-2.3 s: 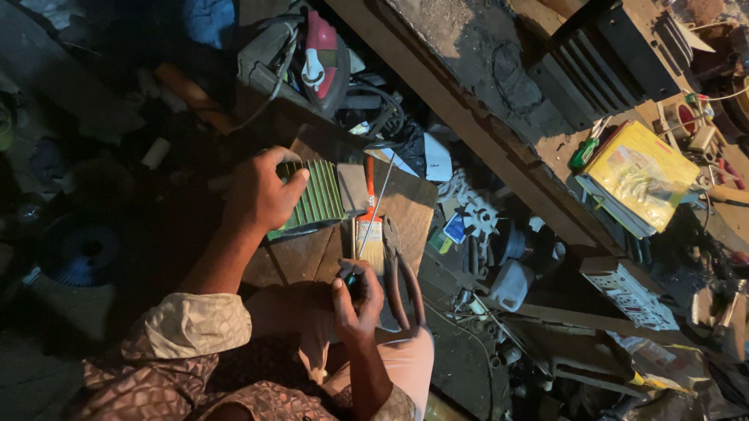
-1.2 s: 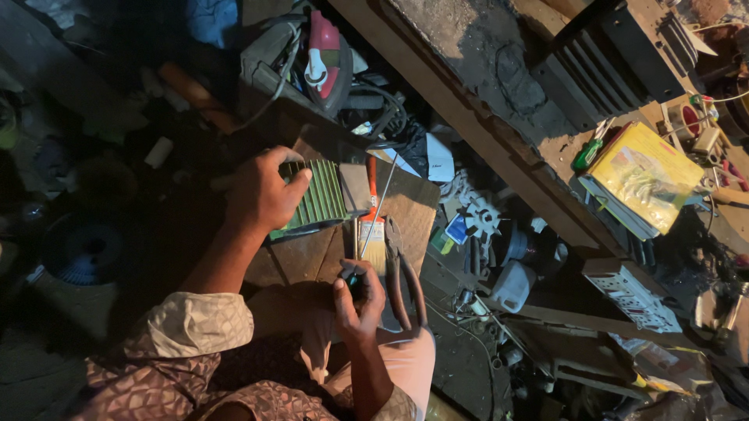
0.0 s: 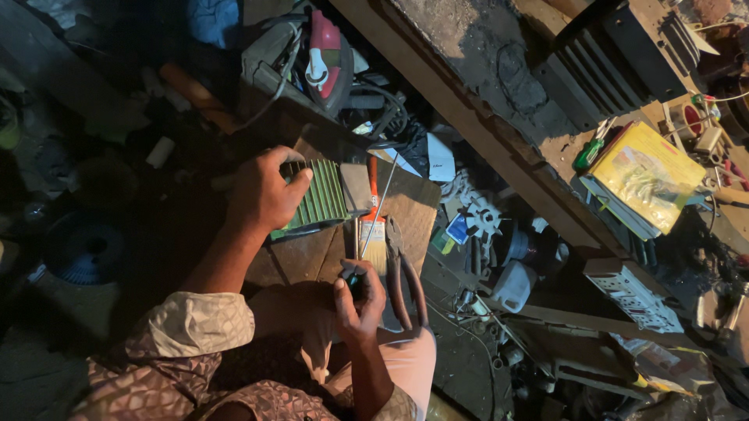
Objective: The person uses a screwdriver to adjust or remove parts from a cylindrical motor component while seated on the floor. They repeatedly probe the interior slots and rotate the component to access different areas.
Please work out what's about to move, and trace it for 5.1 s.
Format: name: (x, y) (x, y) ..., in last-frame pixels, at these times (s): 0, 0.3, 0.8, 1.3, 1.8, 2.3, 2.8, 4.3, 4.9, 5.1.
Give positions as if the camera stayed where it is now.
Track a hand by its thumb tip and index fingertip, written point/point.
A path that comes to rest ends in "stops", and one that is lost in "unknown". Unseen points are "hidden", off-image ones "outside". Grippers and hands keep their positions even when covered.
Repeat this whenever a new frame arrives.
left hand: (312, 167)/(304, 156) (313, 167)/(304, 159) (313, 169)/(304, 160) (313, 168)/(303, 157) (314, 168)/(305, 157) (313, 168)/(305, 159) (312, 169)/(303, 161) (305, 177)/(295, 162) (299, 186)/(299, 171) (304, 191)/(302, 168)

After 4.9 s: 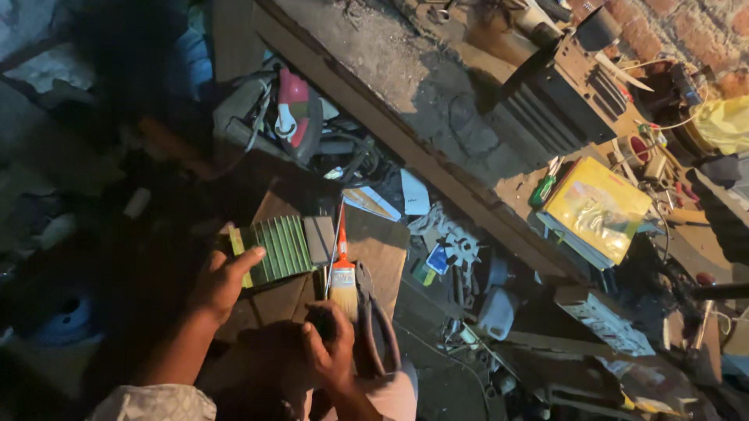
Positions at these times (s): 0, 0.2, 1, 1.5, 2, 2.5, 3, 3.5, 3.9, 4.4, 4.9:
left hand: (266, 239)/(268, 223) (272, 245)/(270, 220) (255, 245)/(246, 217) (273, 287)/(265, 238) (263, 232)/(254, 229) (261, 250)/(253, 229) stops

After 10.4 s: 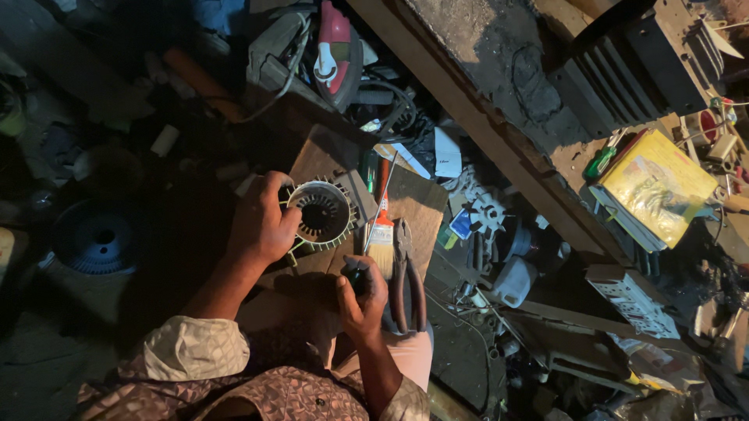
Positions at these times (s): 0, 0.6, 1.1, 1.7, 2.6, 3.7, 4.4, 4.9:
left hand: (299, 198)/(293, 176) (299, 197)/(291, 174) (305, 184)/(291, 169) (306, 190)/(295, 177) (305, 193)/(295, 175) (306, 188)/(296, 177) stops

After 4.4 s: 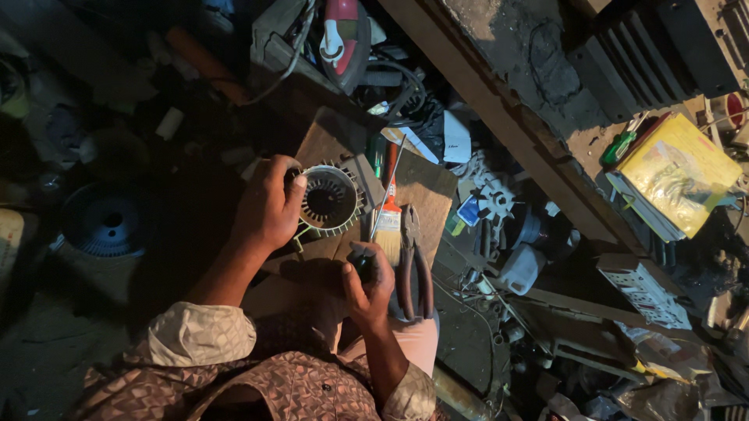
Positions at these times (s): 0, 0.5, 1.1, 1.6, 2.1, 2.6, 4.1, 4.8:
long green-handled screwdriver: (378, 220) (378, 220) (378, 221) (379, 220) (378, 223) (418, 238) (488, 282) (395, 251)
right hand: (349, 262)/(352, 248) (349, 262)/(353, 248) (349, 262)/(353, 248) (349, 261)/(354, 248) (349, 266)/(355, 244) (395, 306)/(403, 238) (487, 347)/(475, 258) (399, 265)/(394, 245)

